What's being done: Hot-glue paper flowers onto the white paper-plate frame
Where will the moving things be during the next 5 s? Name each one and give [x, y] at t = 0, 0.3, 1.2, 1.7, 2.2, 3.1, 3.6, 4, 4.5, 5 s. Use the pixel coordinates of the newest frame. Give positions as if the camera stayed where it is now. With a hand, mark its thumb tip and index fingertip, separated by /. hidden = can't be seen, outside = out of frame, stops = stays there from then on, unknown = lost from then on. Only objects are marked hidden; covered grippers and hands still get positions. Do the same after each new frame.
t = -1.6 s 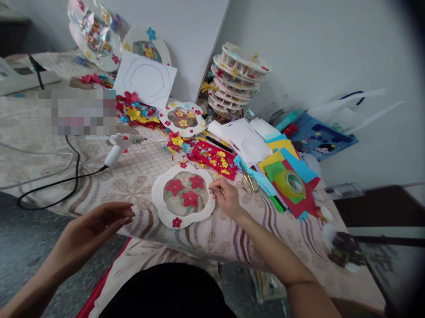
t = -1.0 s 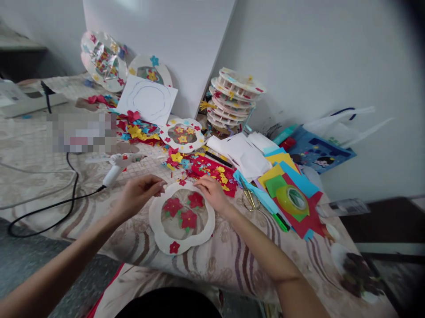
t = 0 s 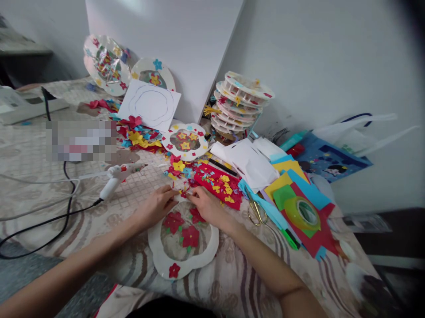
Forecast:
left hand: [177, 200]/[181, 197] [178, 201]/[184, 195] [183, 170]/[188, 169] [179, 172]/[185, 170] [172, 166]/[174, 166] [178, 182]/[179, 184] [183, 185]/[183, 182] [182, 185]/[180, 190] [180, 183]/[180, 185] [180, 185]/[180, 185]
right hand: [193, 201]/[189, 202] [200, 200]/[187, 192] [183, 181]/[185, 179] [189, 177]/[187, 183] [201, 168]/[200, 173] [198, 170]/[190, 169] [192, 174]/[196, 181] [187, 182]/[189, 195] [227, 161]/[226, 157] [222, 173]/[221, 175]

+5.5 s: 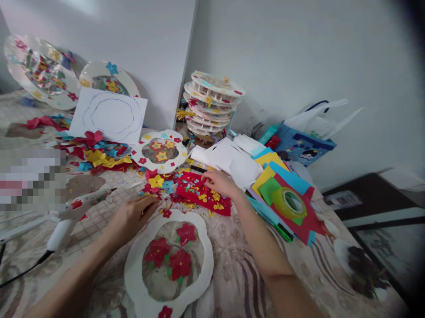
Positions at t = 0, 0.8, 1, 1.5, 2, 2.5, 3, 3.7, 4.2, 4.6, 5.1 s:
right hand: [206, 184]/[202, 185] [206, 177]/[204, 176] [207, 177]/[204, 175] [207, 179]/[202, 180] [203, 180]/[198, 181] [202, 180]/[196, 182] [202, 181]/[194, 184] [201, 177]/[199, 181] [201, 177]/[200, 179] [202, 178]/[200, 178] [205, 180]/[202, 182]

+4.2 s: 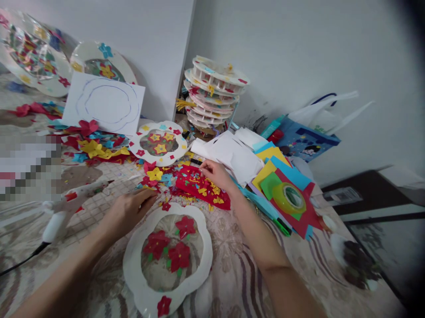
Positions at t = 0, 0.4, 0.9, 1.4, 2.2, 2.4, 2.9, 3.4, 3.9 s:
right hand: [202, 170]/[200, 173] [202, 172]/[200, 172] [205, 174]/[202, 176] [203, 173]/[196, 173] [200, 173]/[192, 171] [200, 171]/[193, 169] [198, 172]/[190, 169] [205, 167]/[198, 165] [210, 168]/[204, 167]

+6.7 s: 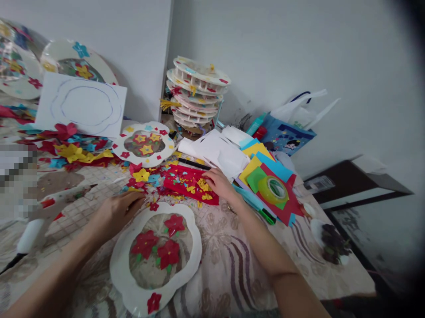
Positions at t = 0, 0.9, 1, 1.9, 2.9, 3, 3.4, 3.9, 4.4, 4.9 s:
white hot glue gun: [44, 209] [44, 209] [44, 209] [44, 209] [67, 251] [70, 255] [90, 249] [96, 252] [94, 249] [94, 249]
small yellow paper flower: hidden [203, 175] [204, 174] [195, 182] [174, 206] [172, 207] [170, 212] [169, 213] [165, 214] [164, 214]
left hand: [144, 202]/[145, 200] [144, 201]/[144, 203] [145, 202]/[146, 201] [39, 256]/[46, 249] unknown
right hand: [207, 181]/[201, 178] [206, 176]/[206, 175] [206, 174]/[209, 174] [196, 183]/[197, 178] [180, 205]/[179, 203] [179, 207]/[178, 206] [176, 211]/[175, 210] [175, 212]/[174, 212] [171, 214]/[169, 214] [171, 215]/[169, 215]

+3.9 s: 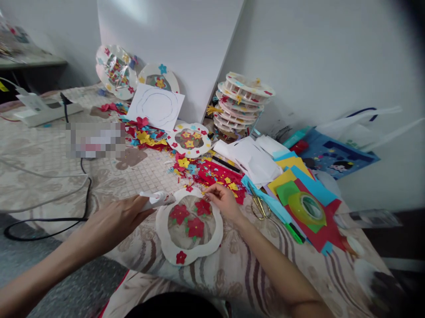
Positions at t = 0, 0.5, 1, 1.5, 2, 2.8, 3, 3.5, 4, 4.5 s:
white hot glue gun: [156, 201] [154, 199] [155, 199] [157, 203] [136, 194] [129, 178] stops
small yellow paper flower: [203, 193] [200, 193] [199, 193] [199, 194] [181, 195] [174, 199] stops
left hand: [151, 209]/[140, 216] [150, 210]/[139, 217] [150, 209]/[139, 217] [149, 214]/[138, 222] [131, 209]/[120, 216] [129, 187]/[124, 186] [130, 187]/[129, 180] stops
right hand: [207, 195]/[206, 194] [204, 195]/[202, 194] [203, 196]/[202, 195] [203, 196]/[202, 196] [183, 199]/[179, 202] [183, 201]/[176, 200] [182, 205]/[173, 204] [183, 199]/[171, 201] [186, 199]/[174, 200] [186, 201]/[173, 203]

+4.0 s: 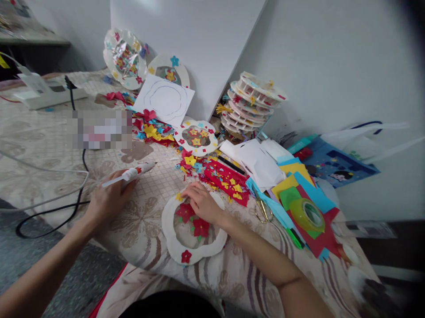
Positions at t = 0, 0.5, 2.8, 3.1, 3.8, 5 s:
white hot glue gun: [135, 173] [134, 173] [136, 147] [146, 151] stops
left hand: [135, 181]/[135, 174] [135, 182]/[134, 174] [146, 155]/[139, 154] [149, 161]/[138, 165] [149, 160]/[141, 159] [149, 161]/[140, 162]
right hand: [193, 198]/[181, 198] [193, 200]/[181, 202] [226, 199]/[221, 195] [222, 200]/[220, 196] [209, 240]/[184, 216] [201, 181]/[191, 182]

